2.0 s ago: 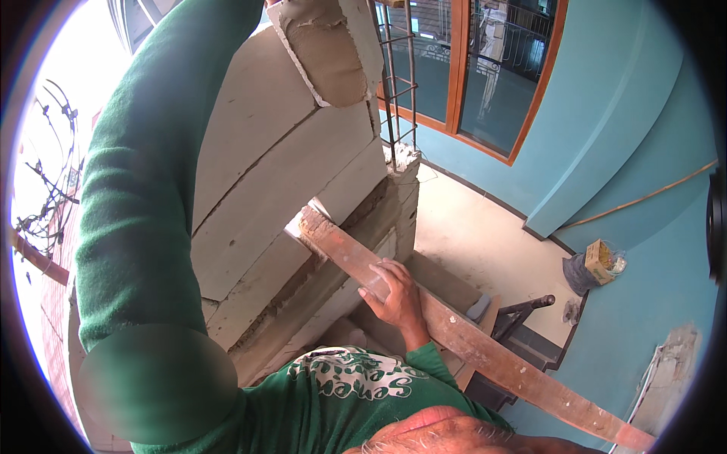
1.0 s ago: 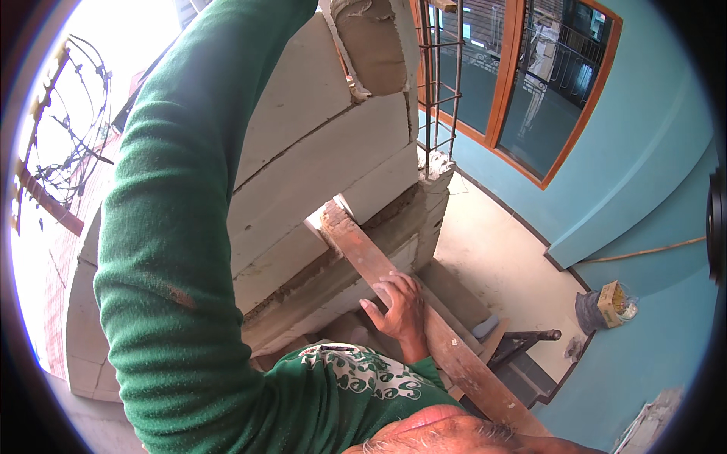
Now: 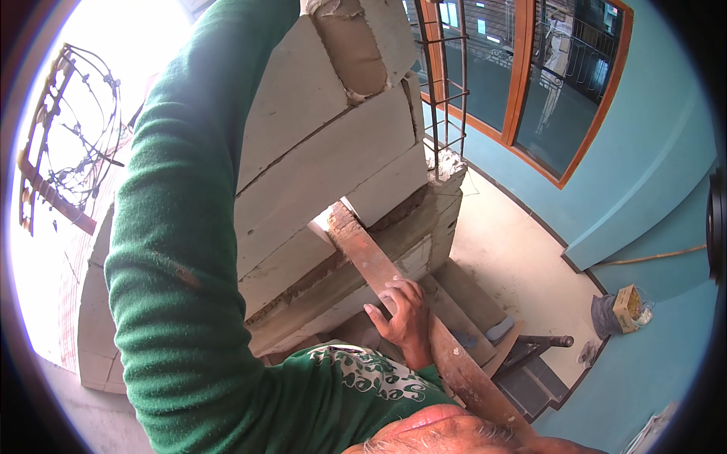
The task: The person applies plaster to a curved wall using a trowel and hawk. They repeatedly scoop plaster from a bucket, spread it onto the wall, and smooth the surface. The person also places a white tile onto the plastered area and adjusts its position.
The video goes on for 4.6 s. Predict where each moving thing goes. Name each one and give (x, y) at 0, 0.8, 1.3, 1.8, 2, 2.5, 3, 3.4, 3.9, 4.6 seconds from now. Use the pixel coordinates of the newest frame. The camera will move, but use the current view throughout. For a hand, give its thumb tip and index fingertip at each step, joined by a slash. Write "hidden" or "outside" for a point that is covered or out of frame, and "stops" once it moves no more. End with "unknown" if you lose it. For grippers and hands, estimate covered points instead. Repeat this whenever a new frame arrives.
small white block with mortar: (369, 41) (381, 53) (380, 58) (392, 56) (407, 56) (404, 61) (391, 67) (394, 64) (393, 50) (402, 69)
left hand: outside outside (371, 4)/outside (367, 6)/outside (386, 5)/outside (361, 7)/outside (367, 8)/outside (364, 6)/outside outside outside
right hand: (369, 307)/(386, 296) (378, 304)/(394, 297) (384, 299)/(399, 292) (410, 218)/(424, 208) (430, 103)/(446, 89) (403, 62)/(421, 44) (408, 62)/(422, 49) (411, 62)/(430, 47) (387, 56)/(426, 38) (448, 72)/(448, 66)

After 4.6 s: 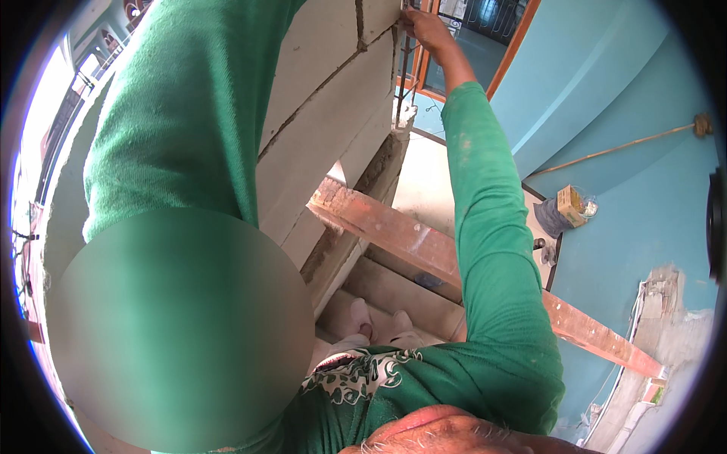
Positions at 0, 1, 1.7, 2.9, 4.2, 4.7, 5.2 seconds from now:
small white block with mortar: (382, 16) (389, 22) (388, 15) (399, 6) (383, 5) (373, 16) outside

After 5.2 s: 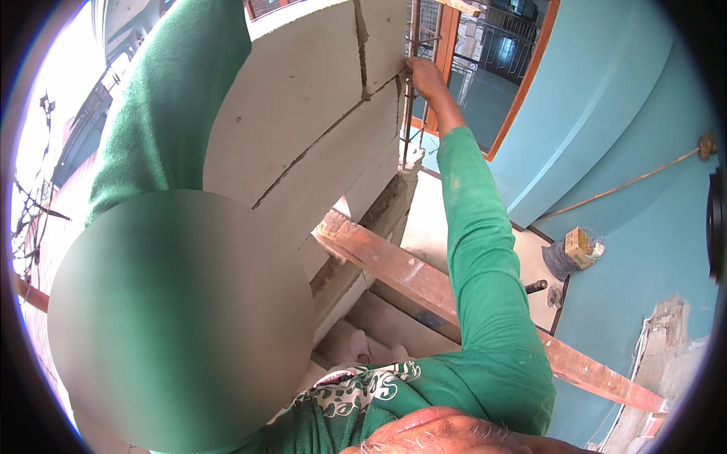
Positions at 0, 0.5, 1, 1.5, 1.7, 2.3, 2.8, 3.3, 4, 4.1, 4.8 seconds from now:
small white block with mortar: (385, 41) (390, 40) (396, 38) (395, 42) (390, 41) (404, 39) (400, 41) (383, 40) (399, 41) (392, 39) (402, 36)
right hand: (417, 60)/(410, 67) (417, 64)/(410, 65) (419, 68)/(414, 65) (423, 70)/(414, 67) (420, 71)/(412, 67) (427, 70)/(421, 67) (421, 68)/(416, 55) (418, 70)/(409, 58) (426, 67)/(417, 57) (423, 65)/(414, 58) outside

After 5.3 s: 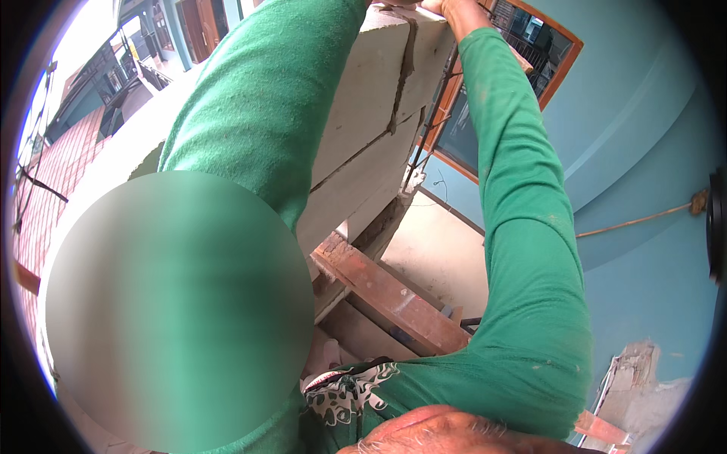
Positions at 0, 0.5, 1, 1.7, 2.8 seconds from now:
small white block with mortar: (424, 64) (420, 70) (424, 70) (389, 79) (416, 80)
left hand: (398, 1)/(392, 1) outside outside (363, 6)/outside outside

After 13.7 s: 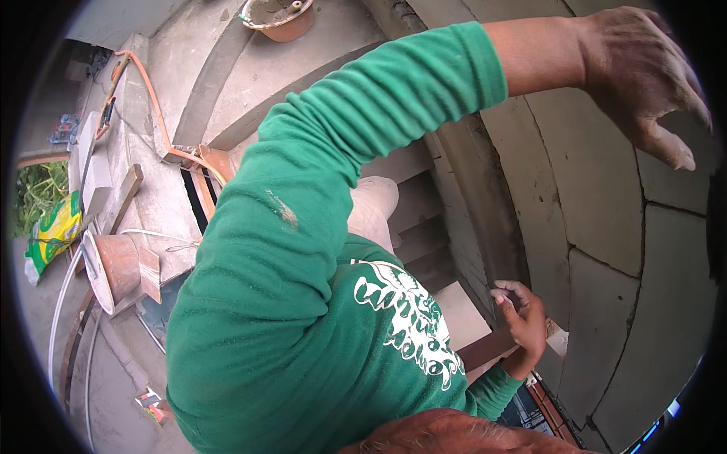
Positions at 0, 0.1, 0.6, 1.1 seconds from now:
left hand: (669, 139)/(694, 123) (569, 135)/(600, 114) (333, 195)/(310, 160) (314, 198)/(286, 177)
right hand: (500, 295)/(499, 285) (474, 267)/(472, 258) (332, 47)/(340, 44) (283, 11)/(298, 2)

